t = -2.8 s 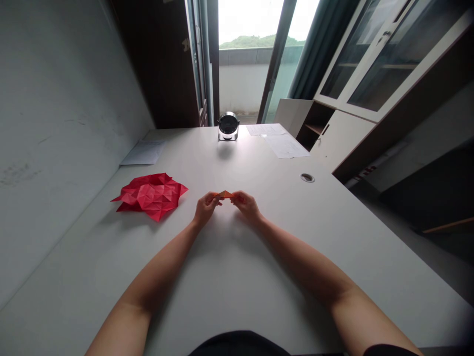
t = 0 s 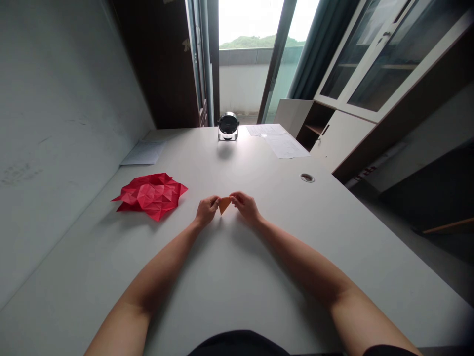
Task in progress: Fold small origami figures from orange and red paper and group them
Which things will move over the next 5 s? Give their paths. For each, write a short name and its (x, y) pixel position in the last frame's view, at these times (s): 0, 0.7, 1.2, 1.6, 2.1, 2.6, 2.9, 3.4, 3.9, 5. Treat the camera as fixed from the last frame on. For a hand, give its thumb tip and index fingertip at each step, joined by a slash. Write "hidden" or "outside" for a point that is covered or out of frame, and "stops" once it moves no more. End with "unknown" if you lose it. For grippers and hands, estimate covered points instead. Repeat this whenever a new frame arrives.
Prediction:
orange origami paper boat: (224, 204) (226, 206) (224, 198) (220, 194) (226, 198) (227, 201) (228, 201) (228, 203) (226, 200) (223, 201)
left hand: (222, 199)/(223, 205) (224, 202)/(226, 205) (220, 197)/(222, 201) (217, 195)/(219, 198) (222, 199)/(224, 202) (223, 201)/(226, 200) (226, 204)/(224, 195) (227, 204)/(226, 197) (223, 201)/(225, 196) (221, 197)/(220, 198)

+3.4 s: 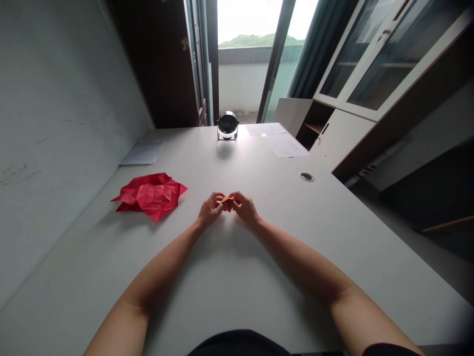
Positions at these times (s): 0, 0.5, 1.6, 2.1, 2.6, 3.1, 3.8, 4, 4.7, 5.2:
left hand: (227, 203)/(225, 197) (222, 200)/(225, 196) (220, 197)/(220, 198) (220, 197)/(219, 200) (220, 198)/(220, 201) (222, 198)/(221, 198) (222, 199)/(223, 200) (224, 201)/(225, 201) (226, 203)/(226, 204) (223, 201)/(223, 201)
right hand: (229, 201)/(229, 200) (234, 199)/(231, 198) (226, 204)/(227, 204) (227, 204)/(229, 208) (227, 205)/(230, 210) (231, 198)/(232, 201) (229, 201)/(226, 200) (230, 200)/(227, 201) (229, 203)/(227, 204) (229, 202)/(229, 204)

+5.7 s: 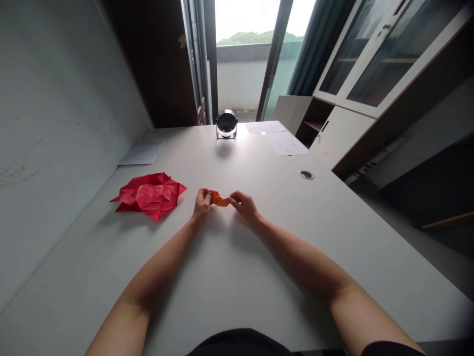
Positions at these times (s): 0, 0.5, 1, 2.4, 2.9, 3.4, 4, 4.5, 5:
left hand: (212, 191)/(210, 193) (208, 190)/(206, 192) (210, 192)/(209, 188) (221, 203)/(224, 203) (220, 203)/(222, 204) (223, 203)/(222, 205) stops

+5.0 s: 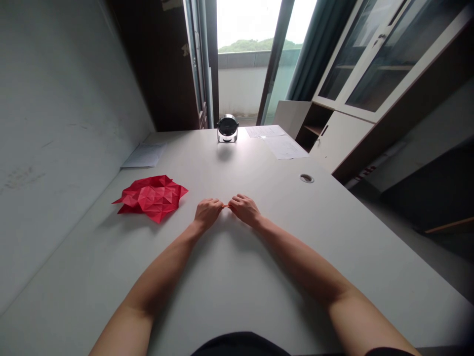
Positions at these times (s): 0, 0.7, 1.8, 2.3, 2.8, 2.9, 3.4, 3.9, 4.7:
orange origami paper boat: (225, 206) (223, 200) (223, 198) (221, 201) (221, 197) (221, 197) (221, 198) (258, 173) (283, 178)
left hand: (224, 207)/(221, 210) (219, 200)/(220, 200) (218, 197)/(217, 202) (212, 193)/(215, 199) unknown
right hand: (229, 206)/(231, 208) (230, 205)/(233, 208) (229, 205)/(232, 208) (229, 203)/(231, 210) (233, 199)/(234, 202) (233, 199)/(233, 202) (233, 201)/(233, 203) (267, 182)/(266, 183) (289, 182)/(291, 184)

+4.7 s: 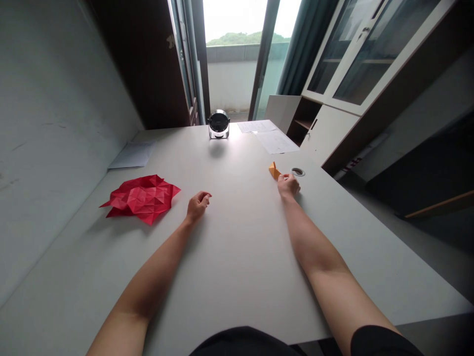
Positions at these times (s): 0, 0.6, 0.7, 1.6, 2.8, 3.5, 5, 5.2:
creased red paper sheet: (149, 199) (149, 199) (149, 199) (169, 187) (215, 198) (215, 201) (218, 199) (214, 197)
left hand: (209, 196)/(212, 198) (199, 192)/(202, 193) (192, 194)/(192, 191) (182, 196)/(186, 193) (212, 206)/(210, 190) (209, 205)/(204, 190) (214, 205)/(219, 200) (209, 203)/(215, 198)
right hand: (281, 176)/(283, 178) (283, 175)/(282, 174) (278, 175)/(276, 174) (229, 194)/(225, 194) (225, 206)/(224, 190) (223, 209)/(223, 188) (231, 194)/(229, 187) (226, 198)/(221, 192)

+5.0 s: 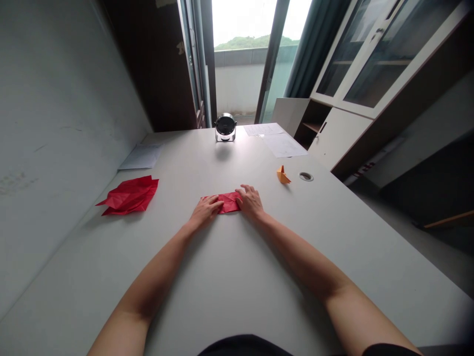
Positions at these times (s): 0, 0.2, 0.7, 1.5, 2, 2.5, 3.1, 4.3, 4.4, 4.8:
left hand: (220, 208)/(225, 203) (215, 206)/(221, 201) (213, 205)/(219, 198) (214, 205)/(214, 195) (209, 203)/(205, 186) (214, 204)/(216, 206) (212, 204)/(212, 199) (204, 196)/(205, 197) (203, 197)/(206, 198) (206, 202)/(212, 201)
right hand: (237, 198)/(235, 190) (232, 202)/(226, 195) (224, 211)/(223, 196) (228, 203)/(228, 192) (228, 206)/(222, 198) (228, 206)/(224, 195) (234, 199)/(234, 189) (234, 196)/(232, 196) (234, 197)/(230, 198) (232, 209)/(222, 204)

